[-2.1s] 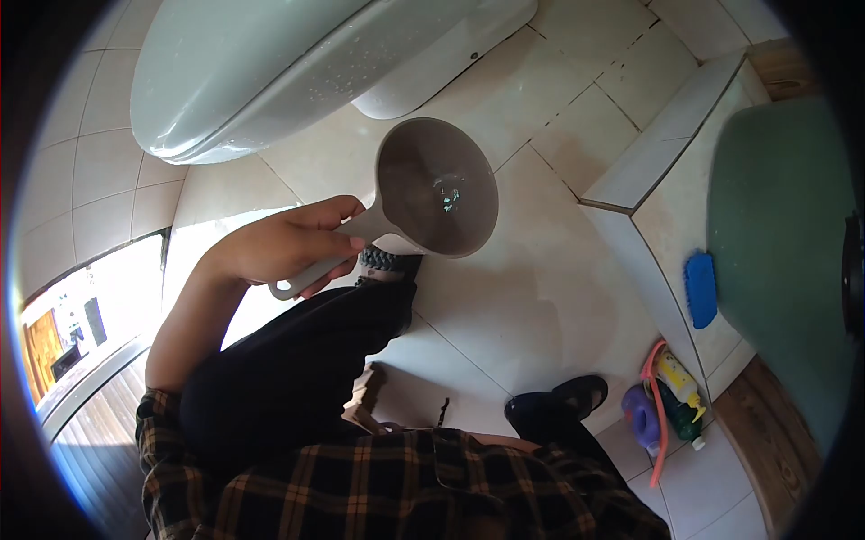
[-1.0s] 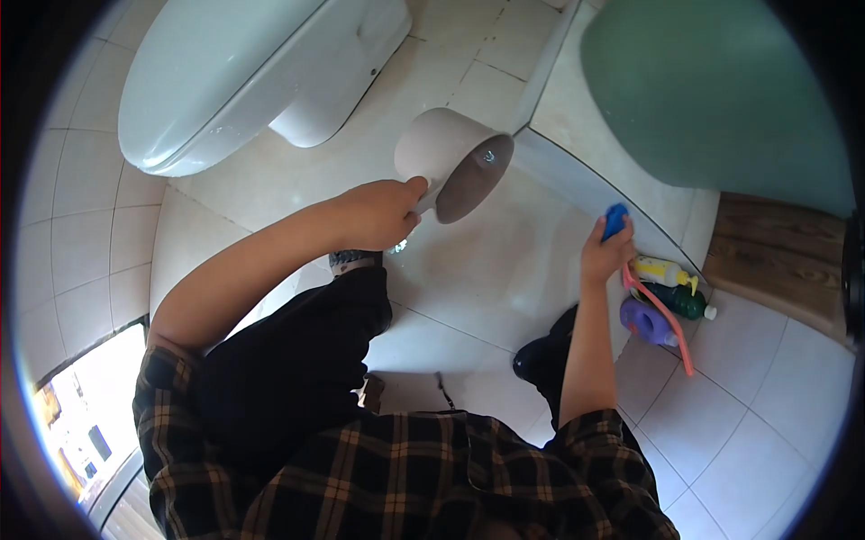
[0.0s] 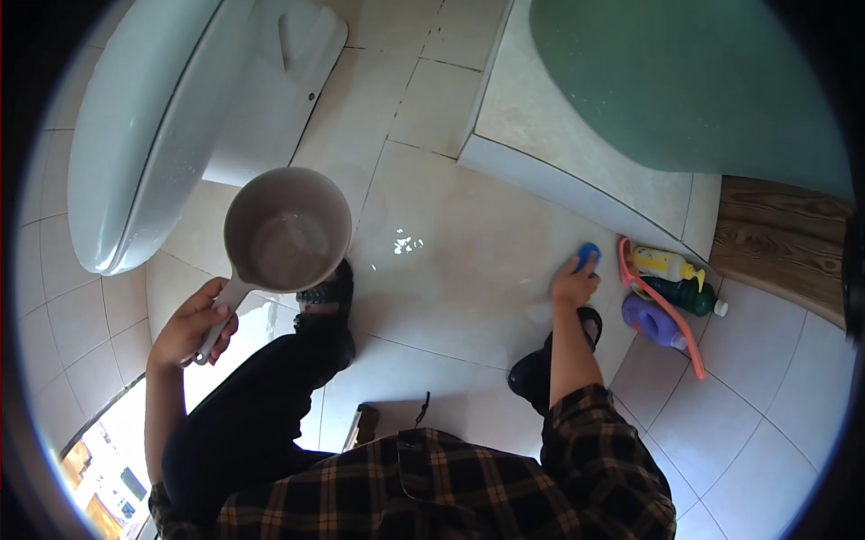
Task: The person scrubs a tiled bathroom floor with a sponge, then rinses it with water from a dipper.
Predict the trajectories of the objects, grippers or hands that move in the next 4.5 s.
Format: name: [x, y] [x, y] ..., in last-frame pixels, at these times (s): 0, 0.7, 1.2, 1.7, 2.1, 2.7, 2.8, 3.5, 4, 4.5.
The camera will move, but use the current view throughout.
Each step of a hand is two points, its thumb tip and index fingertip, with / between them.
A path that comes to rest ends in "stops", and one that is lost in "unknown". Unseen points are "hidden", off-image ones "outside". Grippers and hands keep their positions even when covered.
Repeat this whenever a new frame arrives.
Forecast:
gray plastic water dipper: [284, 235] [267, 250] [314, 229] hidden hidden hidden hidden hidden hidden hidden
blue scrubbing sponge: [587, 258] [530, 216] [527, 279] [543, 286] [547, 281] [547, 278] [547, 276] [543, 280] [541, 283] [532, 282]
left hand: [224, 303]/[241, 291] [228, 313]/[240, 303] [221, 330]/[236, 309] unknown
right hand: [565, 257]/[583, 254] [514, 215]/[540, 211] [508, 279]/[532, 263] [516, 284]/[541, 261] stops

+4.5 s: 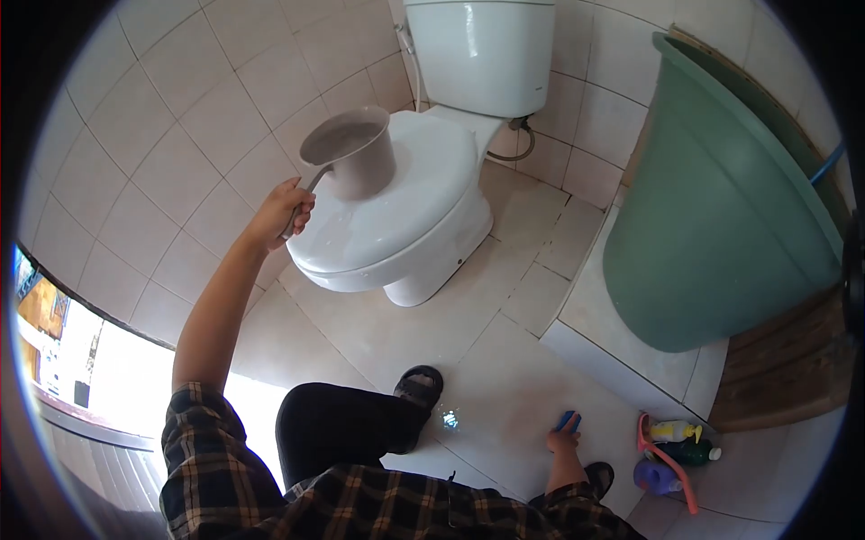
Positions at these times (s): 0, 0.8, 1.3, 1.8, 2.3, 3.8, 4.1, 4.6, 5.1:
gray plastic water dipper: [349, 155] [367, 147] stops
blue scrubbing sponge: [568, 424] [505, 375] [454, 321] [548, 406] [502, 357] [531, 439] [543, 428] [625, 442] [621, 491]
left hand: [312, 195]/[305, 191] [290, 304]/[289, 271] [370, 355]/[374, 347] [369, 445]/[367, 449] [410, 490]/[407, 494] [366, 493]/[363, 492] [355, 502]/[353, 500] [332, 510]/[331, 506] [293, 415]/[291, 395]
right hand: [553, 431]/[579, 414] [494, 383]/[504, 369] [452, 333]/[455, 319] [536, 413]/[551, 398] [493, 367]/[503, 350] [521, 446]/[533, 431] [533, 434]/[548, 421] [616, 449]/[635, 428] [612, 493]/[631, 476]

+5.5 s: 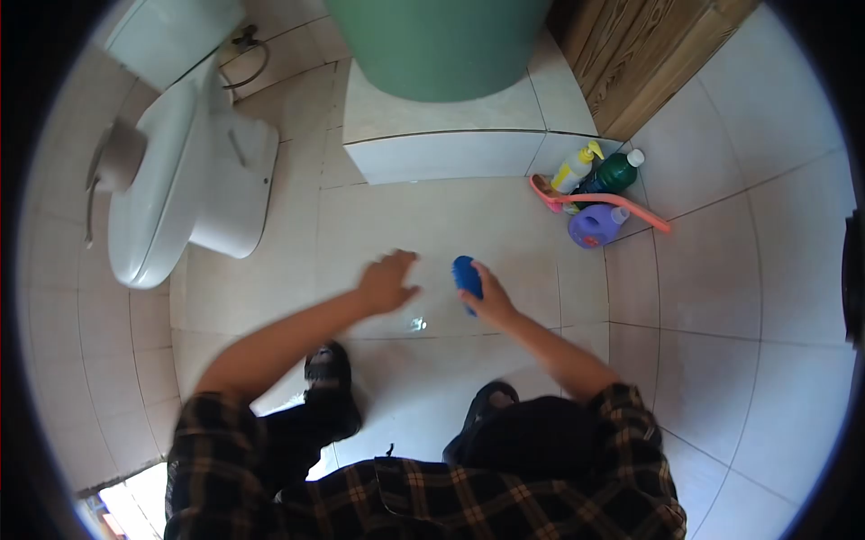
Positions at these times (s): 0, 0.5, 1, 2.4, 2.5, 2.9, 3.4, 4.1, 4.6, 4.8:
blue scrubbing sponge: [466, 281] [446, 283] [476, 229] [465, 331] [467, 332] [467, 295] [543, 317] [470, 268] [521, 374] [523, 367]
small wooden stool: hidden hidden [419, 517] outside outside outside outside outside stops
left hand: [417, 290]/[414, 260] [438, 302]/[443, 280] [464, 242]/[479, 221] [462, 344]/[472, 322] [462, 345]/[470, 324] [466, 305]/[472, 284] [541, 326]/[549, 308] [473, 284]/[473, 263] [505, 369]/[521, 346] [348, 302]/[361, 289]
right hand: [461, 292]/[475, 263] [555, 375]/[569, 358] [544, 513]/[560, 517] outside outside outside outside [540, 426]/[554, 415] [510, 379]/[532, 364] [502, 369]/[530, 358]

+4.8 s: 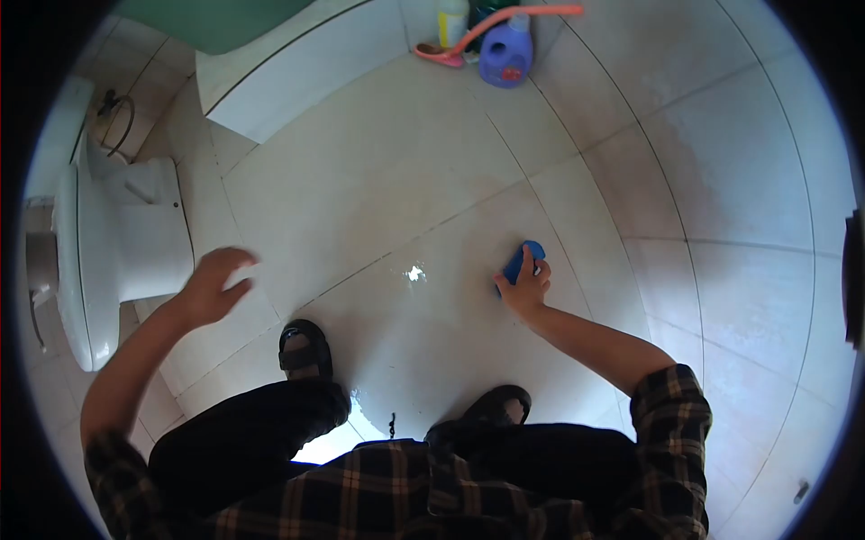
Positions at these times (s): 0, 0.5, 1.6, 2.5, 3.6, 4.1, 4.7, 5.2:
blue scrubbing sponge: [523, 263] [323, 231] [447, 96] [517, 171] [481, 216] [418, 251] [492, 212] [497, 204]
left hand: [246, 286]/[251, 262] [198, 347]/[208, 342] [229, 381]/[239, 384] [240, 337]/[246, 338] [234, 364]/[239, 362] stops
right hand: [496, 277]/[527, 248] [343, 248]/[330, 230] [443, 119]/[439, 97] [515, 197]/[512, 173] [492, 240]/[481, 221] [430, 274]/[416, 257] [484, 227]/[491, 206] [490, 222]/[498, 198]

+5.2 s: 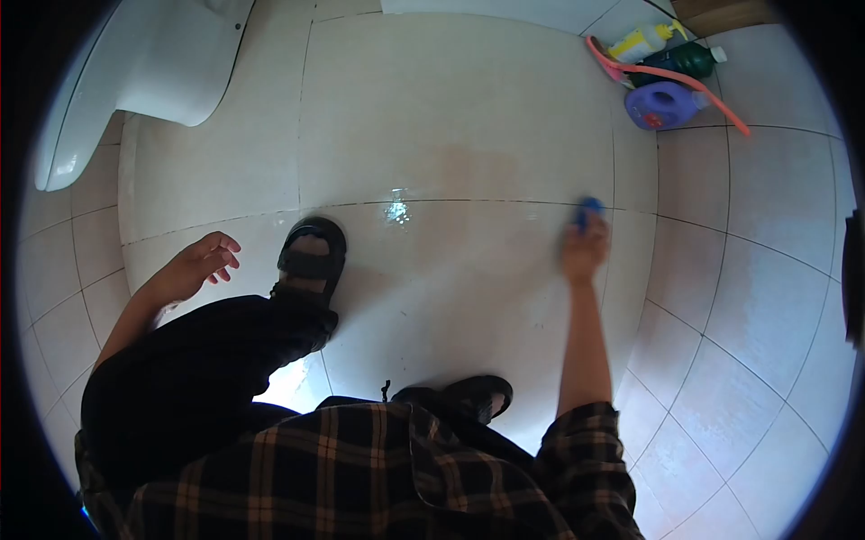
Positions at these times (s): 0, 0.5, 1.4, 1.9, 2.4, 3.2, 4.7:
blue scrubbing sponge: [588, 215] [339, 167] [596, 247] [493, 276] [486, 259] [549, 292] [541, 309]
left hand: [228, 254]/[235, 254] [210, 286]/[217, 285] [227, 240]/[233, 241] [337, 181]/[342, 181] [370, 189]/[369, 188] unknown
right hand: [572, 226]/[592, 210] [345, 182]/[345, 170] [578, 253]/[589, 246] [485, 294]/[488, 288] [474, 269]/[480, 263] [523, 295]/[557, 282] [516, 309]/[546, 303]

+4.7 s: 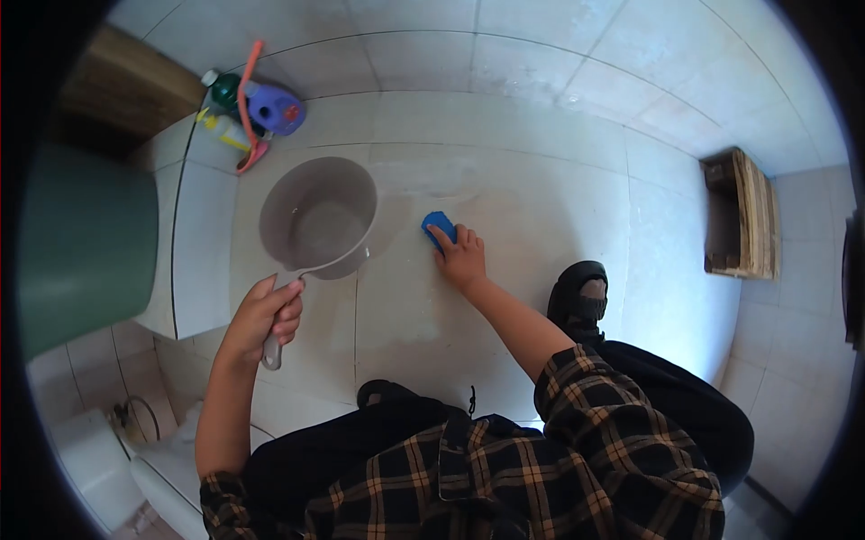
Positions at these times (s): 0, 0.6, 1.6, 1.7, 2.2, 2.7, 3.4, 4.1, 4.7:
gray plastic water dipper: [318, 221] [214, 359] [272, 315] [263, 319] [251, 377] [267, 387] [260, 420] [256, 223] [335, 275]
blue scrubbing sponge: [439, 229] [589, 185] [401, 179] [417, 162] [475, 107] [552, 110] [381, 106] [477, 266] [457, 258]
left hand: [296, 280]/[295, 292] [199, 421]/[220, 421] [256, 367]/[273, 376] [247, 368]/[268, 377] [227, 421]/[253, 418] [236, 425]/[266, 432] [224, 467]/[253, 459] [239, 254]/[257, 260] [336, 340]/[335, 351]
right hand: [438, 252]/[431, 227] [574, 187]/[590, 178] [404, 198]/[398, 179] [424, 178]/[415, 163] [470, 113]/[477, 114] [540, 114]/[555, 105] [378, 121]/[378, 102] [468, 286]/[468, 263] [458, 281]/[449, 257]

